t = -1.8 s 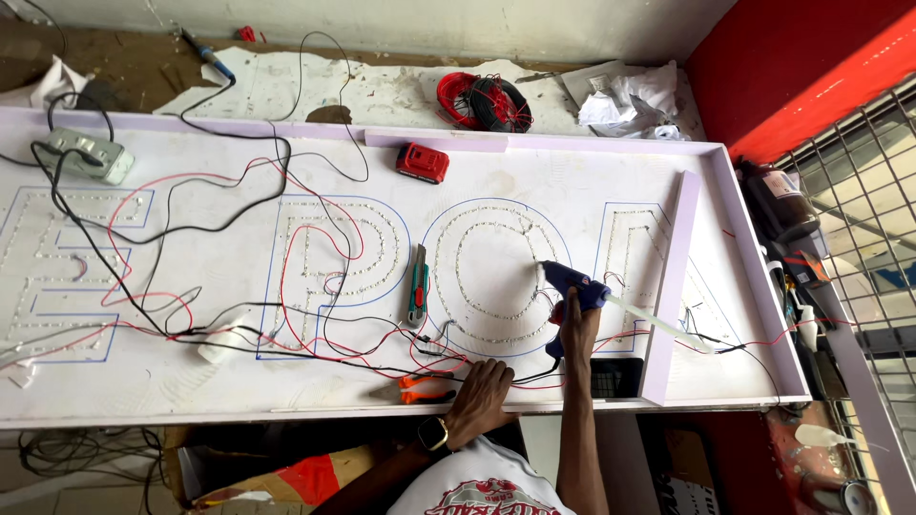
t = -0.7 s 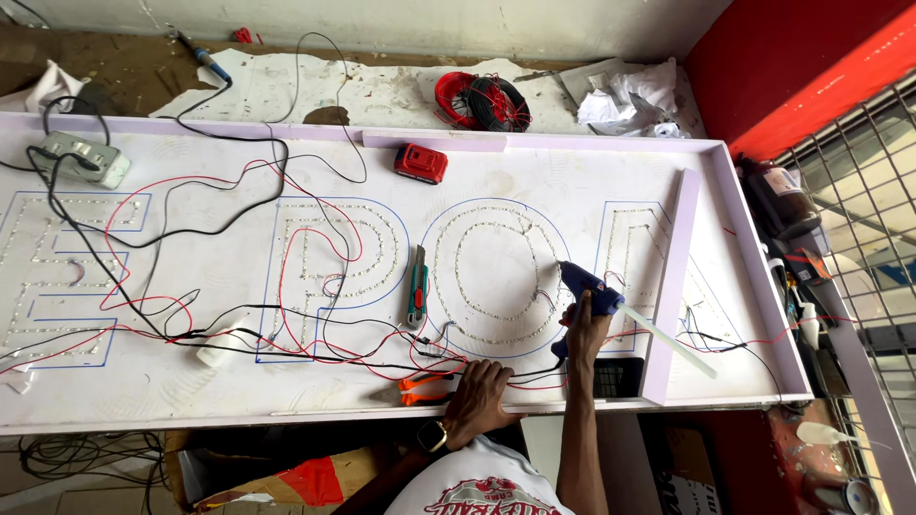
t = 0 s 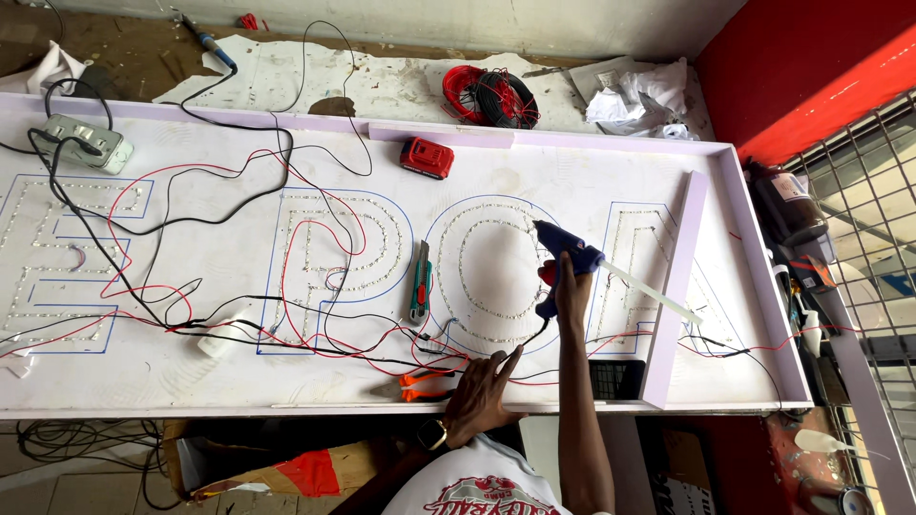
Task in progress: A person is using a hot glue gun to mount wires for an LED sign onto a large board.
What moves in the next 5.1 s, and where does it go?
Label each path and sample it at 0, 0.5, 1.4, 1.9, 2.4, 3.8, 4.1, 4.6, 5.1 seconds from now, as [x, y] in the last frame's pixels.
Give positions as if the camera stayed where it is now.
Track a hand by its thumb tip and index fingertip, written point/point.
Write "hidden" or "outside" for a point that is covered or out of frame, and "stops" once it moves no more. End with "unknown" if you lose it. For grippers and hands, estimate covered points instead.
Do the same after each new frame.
blue hot glue gun: [567, 252] [555, 244] [585, 267] [582, 264] [575, 258] [574, 273] [569, 272] [524, 295] [509, 300]
left hand: [529, 415]/[520, 347] [532, 418]/[520, 347] [531, 415]/[524, 351] [533, 416]/[521, 351] [533, 416]/[521, 350] [532, 417]/[517, 362] [533, 418]/[517, 362] [526, 417]/[512, 386] [529, 418]/[512, 388]
right hand: [566, 253]/[552, 258] [550, 243]/[541, 260] [585, 265]/[565, 280] [582, 262]/[572, 270] [576, 256]/[567, 264] [576, 273]/[563, 278] [570, 270]/[558, 282] [528, 296]/[518, 306] [510, 299]/[509, 315]

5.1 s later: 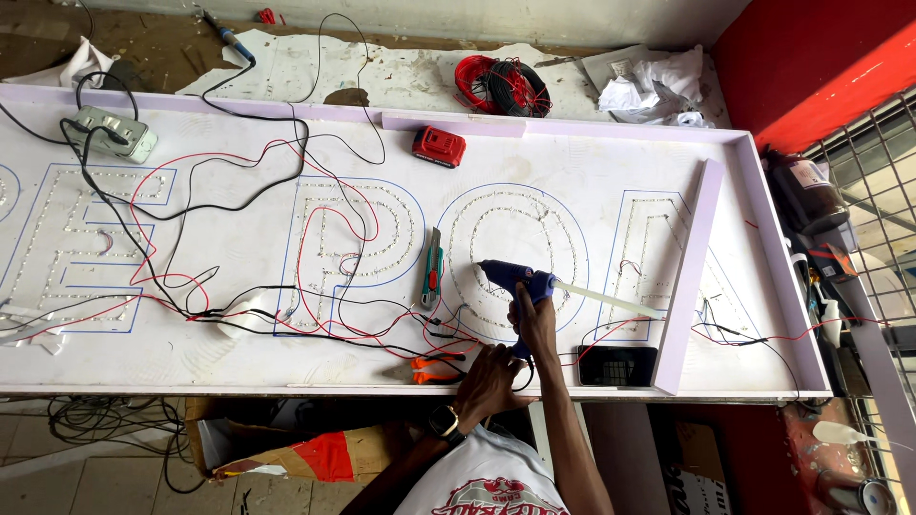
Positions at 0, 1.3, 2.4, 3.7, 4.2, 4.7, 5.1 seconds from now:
blue hot glue gun: [518, 283] [602, 283] [564, 244] [581, 289] [466, 285] [393, 304] [390, 322]
left hand: [537, 402]/[520, 371] [576, 354]/[563, 349] [571, 330]/[560, 325] [557, 312]/[550, 309] [348, 214]/[343, 212] [210, 139]/[201, 117] [170, 139]/[160, 110]
right hand: [519, 283]/[518, 299] [595, 286]/[589, 288] [563, 242]/[559, 251] [567, 297]/[563, 297] [440, 297]/[458, 290] [371, 320]/[371, 311] [369, 338]/[368, 330]

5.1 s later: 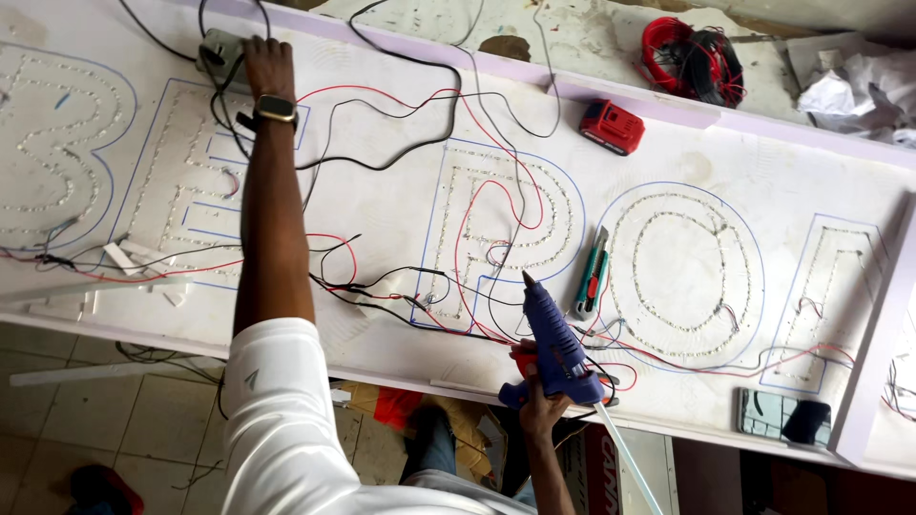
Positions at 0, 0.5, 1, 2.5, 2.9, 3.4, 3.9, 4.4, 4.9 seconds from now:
blue hot glue gun: [554, 348] [569, 358] [705, 380] [832, 411] [862, 389] [874, 377] [870, 371] [868, 373] [888, 384]
grey extension socket box: [236, 61] [402, 126] [430, 191] [420, 218] stops
left hand: [286, 77]/[280, 40] [436, 133]/[451, 93] [455, 198]/[466, 173] [690, 409]/[691, 376] [808, 396]/[787, 374] [829, 389]/[823, 367] [814, 391]/[806, 369] stops
right hand: [529, 363]/[524, 350] [543, 370]/[534, 358] [676, 384]/[690, 375] [796, 408]/[812, 413] [829, 391]/[842, 388] [864, 379]/[842, 390] [863, 378]/[845, 392] [863, 381]/[846, 394] [877, 390]/[859, 406]

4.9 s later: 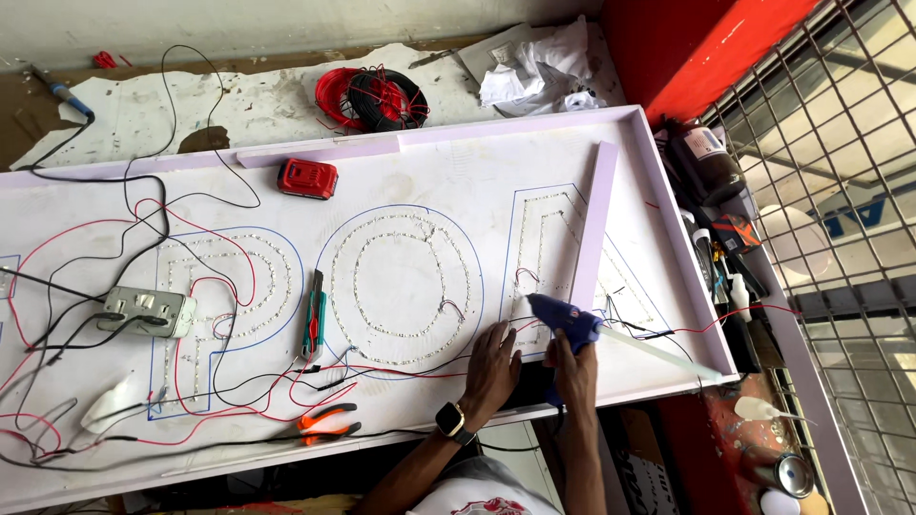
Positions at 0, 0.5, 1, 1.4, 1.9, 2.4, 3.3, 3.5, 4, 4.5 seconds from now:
blue hot glue gun: [565, 322] [588, 321] [575, 311] [573, 313] [567, 343] [551, 360] [544, 361] [562, 360] [583, 353] [566, 324]
thin red wire: [524, 326] [525, 326] [529, 328] [526, 331] [525, 352] [531, 398] [522, 398] [527, 396] [543, 356] [497, 356]
left hand: [519, 354]/[515, 332] [512, 338]/[514, 331] [517, 338]/[518, 336] [513, 340]/[515, 337] [519, 364]/[522, 359] [523, 407]/[529, 401] [522, 407]/[520, 407] [521, 404]/[519, 407] [550, 372]/[545, 360] [576, 365]/[574, 349]
right hand: [557, 331]/[551, 350] [581, 328]/[568, 335] [567, 320]/[557, 338] [563, 322]/[558, 338] [554, 357]/[562, 349] [548, 369]/[539, 386] [540, 367]/[532, 390] [551, 364]/[545, 382] [573, 367]/[583, 366] [549, 327]/[557, 335]

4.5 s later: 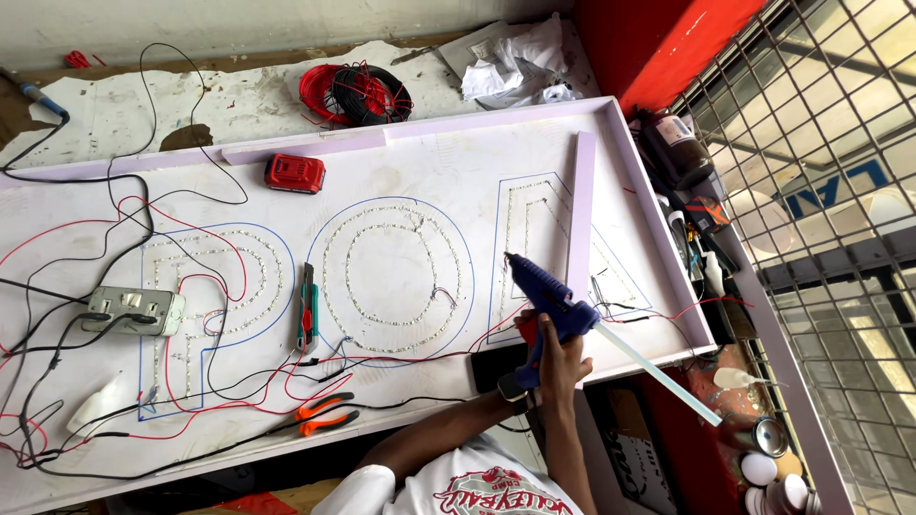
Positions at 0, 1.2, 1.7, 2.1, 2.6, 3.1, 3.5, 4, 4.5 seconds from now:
blue hot glue gun: [551, 302] [585, 301] [591, 305] [563, 335] [553, 346] [567, 337] [561, 310] [561, 316] [600, 306]
long lilac foam strip: [580, 243] [672, 247] stops
thin red wire: [487, 336] [487, 336] [523, 317] [531, 349] [532, 362] [532, 358] [529, 354] stops
left hand: [562, 343]/[559, 329] [556, 359]/[560, 357] [514, 332]/[518, 325] [522, 367]/[526, 354] [528, 373]/[521, 378] [525, 374]/[522, 372] [522, 370]/[520, 368] [524, 368]/[518, 372] [523, 368]/[512, 378]
right hand: [535, 305]/[543, 313] [579, 314]/[563, 312] [584, 321]/[571, 313] [558, 344]/[552, 353] [553, 352]/[550, 371] [566, 340]/[555, 347] [561, 317]/[557, 333] [557, 322]/[558, 338] [602, 313]/[594, 310]

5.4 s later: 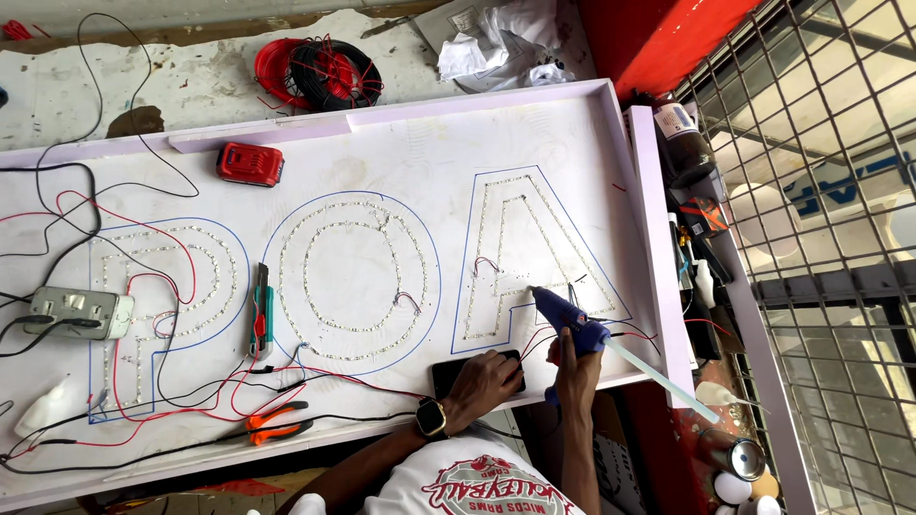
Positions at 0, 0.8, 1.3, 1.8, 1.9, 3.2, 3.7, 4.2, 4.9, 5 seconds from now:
blue hot glue gun: [570, 322] [605, 321] [605, 324] [604, 322] [604, 324] [594, 273] [584, 271] [569, 274] [539, 254] [539, 252]
thin red wire: [528, 348] [527, 351] [527, 351] [527, 352] [527, 352] [523, 342] [526, 327] stops
left hand: [520, 370]/[509, 376] [518, 371]/[504, 379] [518, 372]/[503, 378] [519, 372]/[504, 378] [520, 372]/[504, 378] [511, 360]/[502, 368] [527, 338]/[509, 346] [519, 338]/[506, 345] stops
right hand: [567, 328]/[563, 346] [601, 324]/[585, 343] [603, 325]/[589, 343] [604, 326]/[591, 341] [602, 328]/[585, 349] [596, 276]/[590, 273] [581, 273]/[582, 282] [572, 278]/[558, 297] [537, 257]/[541, 261] [535, 255]/[541, 259]

